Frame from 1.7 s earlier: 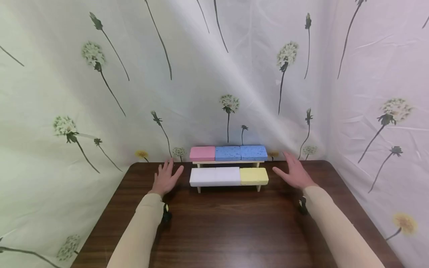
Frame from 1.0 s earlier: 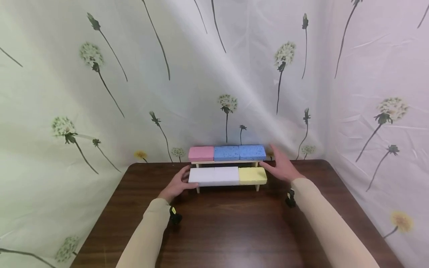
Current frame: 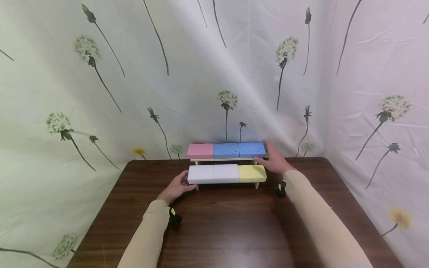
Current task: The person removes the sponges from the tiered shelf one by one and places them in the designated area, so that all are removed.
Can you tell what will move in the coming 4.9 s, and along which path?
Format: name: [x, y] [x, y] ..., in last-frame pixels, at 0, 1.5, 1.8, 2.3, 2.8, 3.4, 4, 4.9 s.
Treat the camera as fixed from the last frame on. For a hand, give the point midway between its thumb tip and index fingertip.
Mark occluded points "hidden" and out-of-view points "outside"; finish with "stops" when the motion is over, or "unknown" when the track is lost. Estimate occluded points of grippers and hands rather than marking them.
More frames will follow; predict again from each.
blue sponge: [252, 150] [253, 150] [256, 149] [266, 150] [275, 151] [281, 154] [282, 164] [279, 175]
right hand: [251, 148] [250, 149] [252, 150] [263, 151] [272, 151] [278, 154] [279, 163] [276, 174]

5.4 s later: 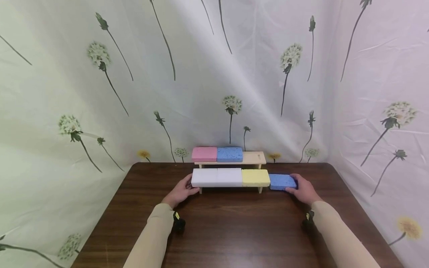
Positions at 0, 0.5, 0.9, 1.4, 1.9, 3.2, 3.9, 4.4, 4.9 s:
right hand: [279, 181] [279, 182] [278, 181] [281, 174] [268, 163] [239, 154] [232, 154] stops

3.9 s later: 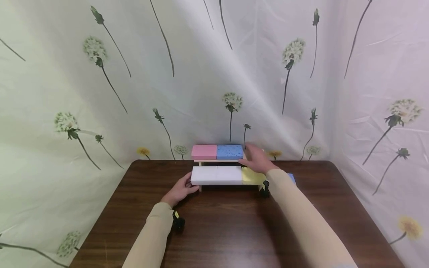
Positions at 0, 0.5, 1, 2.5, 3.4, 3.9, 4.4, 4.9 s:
blue sponge: [230, 152] [230, 152] [230, 152] [234, 152] [241, 153] [244, 154] [249, 155] [255, 156]
right hand: [232, 152] [230, 151] [230, 151] [234, 152] [240, 153] [244, 154] [248, 155] [254, 157]

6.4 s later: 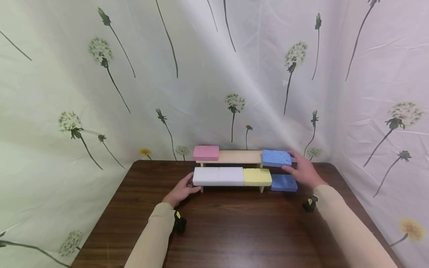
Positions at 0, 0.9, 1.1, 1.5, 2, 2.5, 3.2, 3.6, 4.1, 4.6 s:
blue sponge: [277, 158] [291, 164] [294, 166] [300, 171] [307, 176] [311, 179] [311, 182] stops
right hand: [276, 159] [289, 164] [292, 165] [299, 170] [305, 175] [310, 179] [310, 183] [310, 184] [310, 183] [307, 185]

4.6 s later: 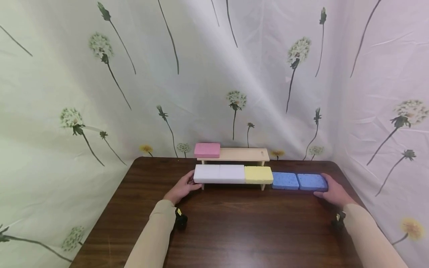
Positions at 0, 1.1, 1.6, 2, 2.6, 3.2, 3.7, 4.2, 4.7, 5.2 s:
right hand: [309, 183] [292, 169] [277, 163] [267, 160] [256, 158] [245, 157] [236, 156] [231, 155] [224, 153] [217, 153]

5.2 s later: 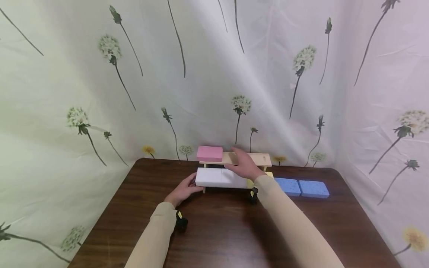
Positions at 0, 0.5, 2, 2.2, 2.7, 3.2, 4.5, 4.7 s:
pink sponge: [210, 153] [210, 153] [210, 153] [209, 153] [210, 153] [213, 152] [232, 160] [236, 161]
right hand: [219, 156] [216, 154] [208, 158] [207, 156] [209, 154] [212, 152] [231, 160] [235, 162]

